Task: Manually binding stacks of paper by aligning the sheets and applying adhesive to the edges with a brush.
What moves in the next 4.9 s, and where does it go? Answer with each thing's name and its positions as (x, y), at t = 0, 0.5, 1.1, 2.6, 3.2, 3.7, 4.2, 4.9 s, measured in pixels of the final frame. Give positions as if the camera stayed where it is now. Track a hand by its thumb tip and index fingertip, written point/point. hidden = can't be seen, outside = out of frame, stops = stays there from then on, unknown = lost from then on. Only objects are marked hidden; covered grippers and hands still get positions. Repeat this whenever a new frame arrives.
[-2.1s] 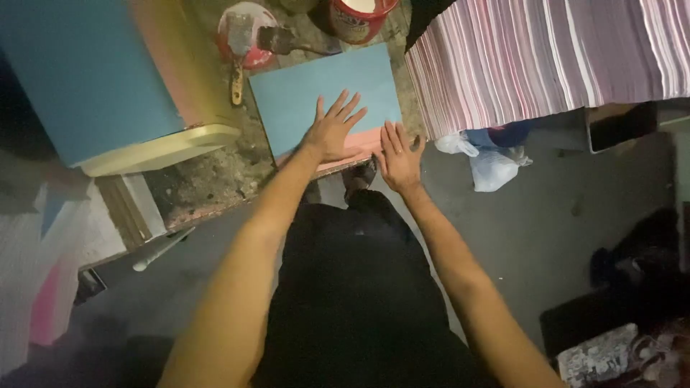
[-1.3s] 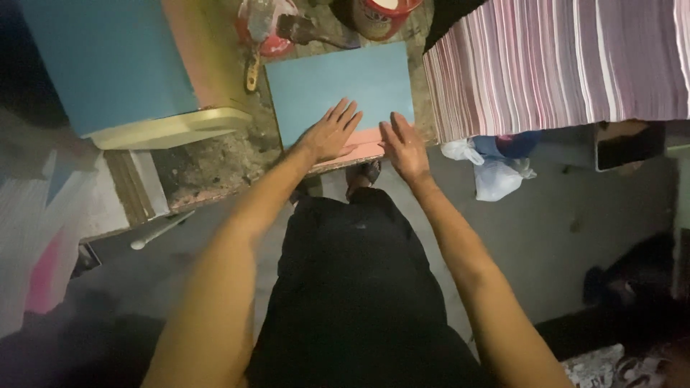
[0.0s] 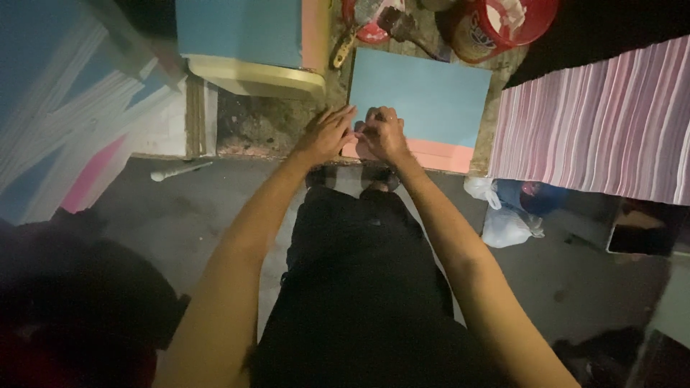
left hand: (354, 133)/(356, 114) (355, 132)/(357, 113) (355, 132)/(357, 110) (379, 134)/(372, 103) (368, 145)/(370, 111) (359, 147)/(372, 125) (355, 137)/(370, 126) (394, 175)/(392, 140)
right hand: (359, 136)/(366, 131) (378, 143)/(381, 129) (370, 164)/(378, 137) (391, 160)/(402, 136) (377, 165)/(387, 137) (384, 164)/(396, 137) (387, 163)/(394, 137) (391, 160)/(398, 137)

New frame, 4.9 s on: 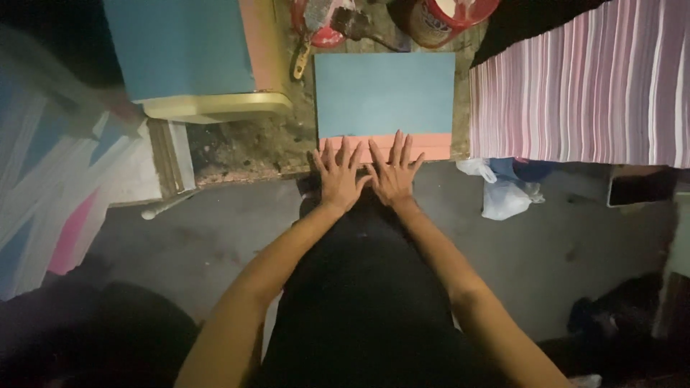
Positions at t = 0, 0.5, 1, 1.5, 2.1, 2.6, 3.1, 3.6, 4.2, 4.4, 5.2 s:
left hand: (373, 177)/(364, 143) (372, 172)/(361, 141) (371, 172)/(356, 140) (368, 173)/(350, 139) (373, 179)/(363, 145) (388, 177)/(387, 144) (391, 175)/(395, 144) (359, 178)/(356, 147) (349, 179)/(340, 145) (349, 180)/(341, 145) (358, 181)/(346, 145)
right hand: (367, 163)/(369, 139) (370, 160)/(369, 137) (369, 159)/(370, 136) (374, 161)/(381, 136) (405, 157)/(428, 134) (418, 157)/(439, 134) (389, 159)/(394, 133) (401, 158)/(412, 132) (418, 158)/(434, 135) stops

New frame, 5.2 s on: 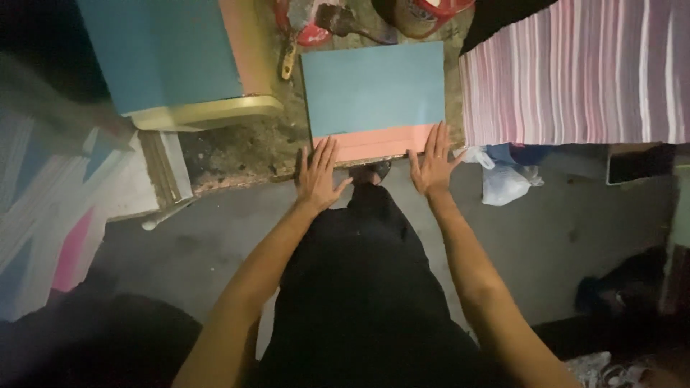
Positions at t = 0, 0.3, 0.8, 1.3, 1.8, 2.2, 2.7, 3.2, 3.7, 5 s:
left hand: (353, 177)/(339, 142) (355, 175)/(344, 141) (331, 158)/(331, 127) (329, 155)/(329, 127) (325, 144)/(325, 139) (320, 141)/(322, 140) (329, 144)/(326, 136) (329, 144)/(326, 141) (331, 139)/(330, 137) (329, 146)/(328, 143)
right hand: (410, 149)/(432, 124) (386, 155)/(397, 125) (348, 150)/(350, 117) (329, 153)/(327, 118) (340, 146)/(328, 137) (337, 145)/(333, 140) (346, 142)/(340, 139) (344, 142)/(344, 142) (336, 138)/(353, 122) (405, 145)/(413, 137)

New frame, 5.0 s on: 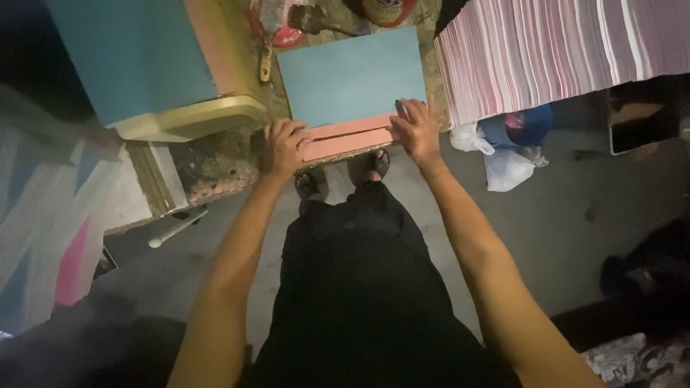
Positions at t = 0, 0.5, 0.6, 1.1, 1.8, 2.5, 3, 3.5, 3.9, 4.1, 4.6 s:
blue paper sheet with pink edge strip: (353, 87) (354, 86) (355, 84) (353, 85) (354, 86) (354, 88) (364, 105) (370, 122) (244, 53) (127, 14) (79, 24)
left hand: (311, 137)/(309, 135) (379, 124)/(378, 122) (377, 121)/(376, 122) (377, 119)/(375, 122) (377, 120)/(376, 123) (374, 121)/(372, 125) (335, 138)/(309, 119) (316, 131)/(296, 117) (198, 137)/(183, 126) (118, 133)/(82, 127) (130, 116)/(127, 134)
right hand: (386, 128)/(392, 119) (393, 120)/(393, 115) (386, 124)/(392, 109) (400, 114)/(422, 89) (411, 110)/(443, 93) (450, 90)/(417, 111) (414, 112)/(415, 99) (421, 115)/(418, 103) outside outside outside

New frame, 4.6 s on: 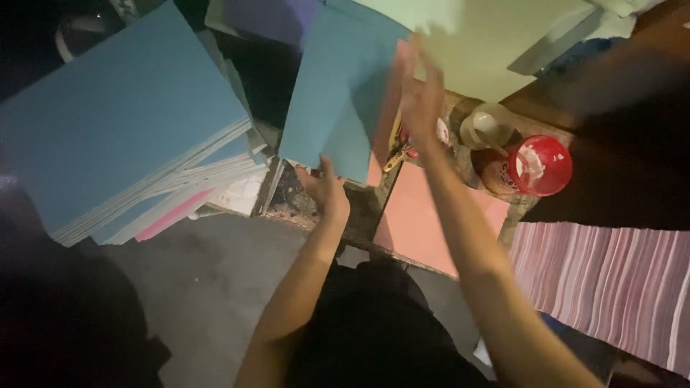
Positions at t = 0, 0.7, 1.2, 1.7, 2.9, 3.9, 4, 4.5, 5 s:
blue paper sheet with pink edge strip: (345, 95) (356, 101) (355, 99) (356, 97) (359, 88) (359, 73) (357, 76) (361, 81) (369, 115)
left hand: (322, 157)/(298, 158) (328, 168)/(296, 101) (325, 185)/(320, 112) (325, 165)/(306, 101) (383, 145)/(387, 128) (384, 144)/(391, 120) (383, 144)/(393, 128) (385, 173)/(382, 162) (387, 198)/(397, 184)
right hand: (408, 54)/(408, 36) (382, 123)/(401, 113) (401, 123)/(410, 112) (400, 108)/(407, 101) (389, 116)/(394, 94) (396, 51)/(418, 28) (392, 60)/(412, 36) (393, 62)/(411, 42) (408, 143)/(431, 126)

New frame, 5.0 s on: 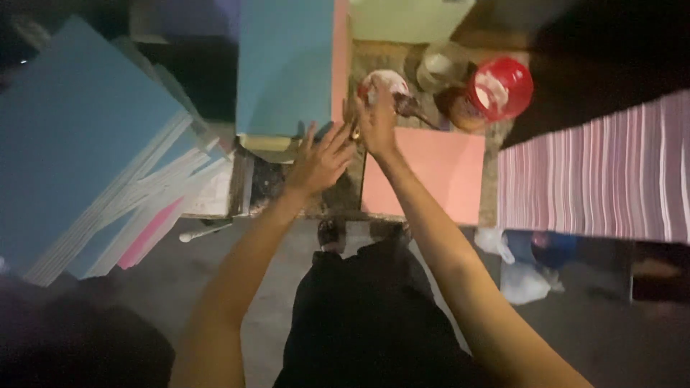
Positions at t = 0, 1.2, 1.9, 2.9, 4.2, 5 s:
plain blue paper sheet: (70, 140) (70, 140) (150, 109) (308, 190) (410, 169) (405, 171)
left hand: (350, 160)/(354, 142) (384, 172)/(381, 152) (171, 159)/(123, 120) (205, 261)/(160, 259) (381, 186)/(362, 163) (377, 168)/(369, 139)
right hand: (355, 99)/(372, 75) (415, 127)/(412, 116) (220, 110)/(217, 82) (352, 158)/(350, 158) (465, 169)/(477, 162) (444, 202)/(458, 183)

